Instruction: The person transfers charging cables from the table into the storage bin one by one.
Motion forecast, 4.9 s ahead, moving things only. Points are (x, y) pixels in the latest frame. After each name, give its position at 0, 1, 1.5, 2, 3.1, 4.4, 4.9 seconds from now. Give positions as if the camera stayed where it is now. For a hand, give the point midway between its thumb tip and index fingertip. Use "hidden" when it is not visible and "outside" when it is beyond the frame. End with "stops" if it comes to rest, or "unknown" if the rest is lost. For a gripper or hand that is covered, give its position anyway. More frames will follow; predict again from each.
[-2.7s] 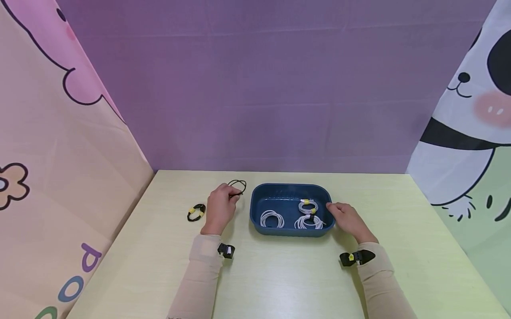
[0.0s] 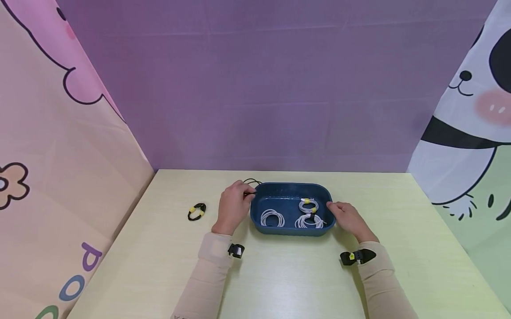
thin black coiled cable: (252, 186) (259, 187) (264, 189) (269, 190) (277, 197) (280, 203) (282, 205)
left hand: (248, 192) (257, 194) (261, 196) (265, 196) (270, 203) (272, 206) (273, 206)

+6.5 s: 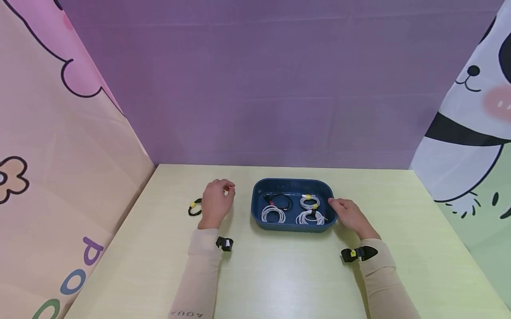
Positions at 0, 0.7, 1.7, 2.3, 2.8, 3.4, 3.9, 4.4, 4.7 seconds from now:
black coiled cable with yellow ties: (196, 207) (200, 203) (199, 204) (199, 203) (201, 198) (206, 193) (210, 191) (214, 190) (215, 190)
left hand: (228, 186) (201, 200) (195, 203) (195, 201) (197, 196) (204, 191) (208, 189) (212, 188) (213, 187)

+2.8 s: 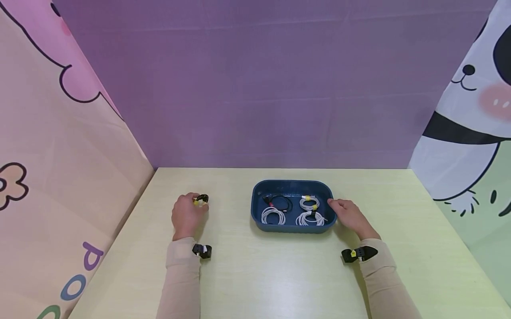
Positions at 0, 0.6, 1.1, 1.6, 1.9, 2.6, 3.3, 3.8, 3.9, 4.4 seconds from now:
black coiled cable with yellow ties: (200, 200) (206, 196) (210, 193) (214, 192) (214, 192) (218, 191) (222, 191) (225, 190) stops
left hand: (197, 199) (204, 194) (207, 192) (211, 191) (213, 190) (216, 190) (220, 189) (222, 188) stops

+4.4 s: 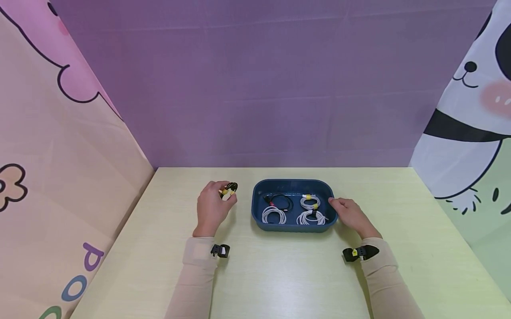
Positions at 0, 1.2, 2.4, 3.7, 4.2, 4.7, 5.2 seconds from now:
black coiled cable with yellow ties: (228, 190) (235, 190) (243, 192) (251, 195) (258, 197) (263, 199) (267, 200)
left hand: (226, 188) (232, 188) (241, 190) (249, 193) (254, 195) (259, 196) (263, 198)

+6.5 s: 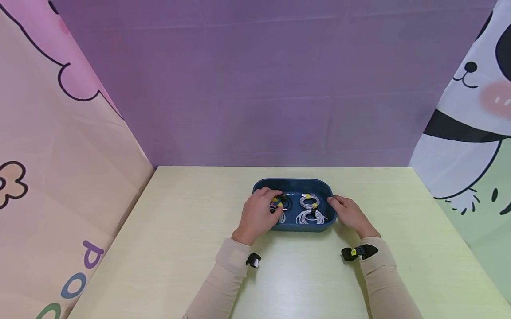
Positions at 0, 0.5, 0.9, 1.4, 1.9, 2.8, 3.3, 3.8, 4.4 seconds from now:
black coiled cable with yellow ties: (279, 203) (283, 203) (287, 204) (291, 206) (296, 208) (299, 208) (298, 209) stops
left hand: (274, 199) (279, 200) (283, 200) (286, 202) (290, 205) (292, 206) (291, 207) (290, 208) (284, 201)

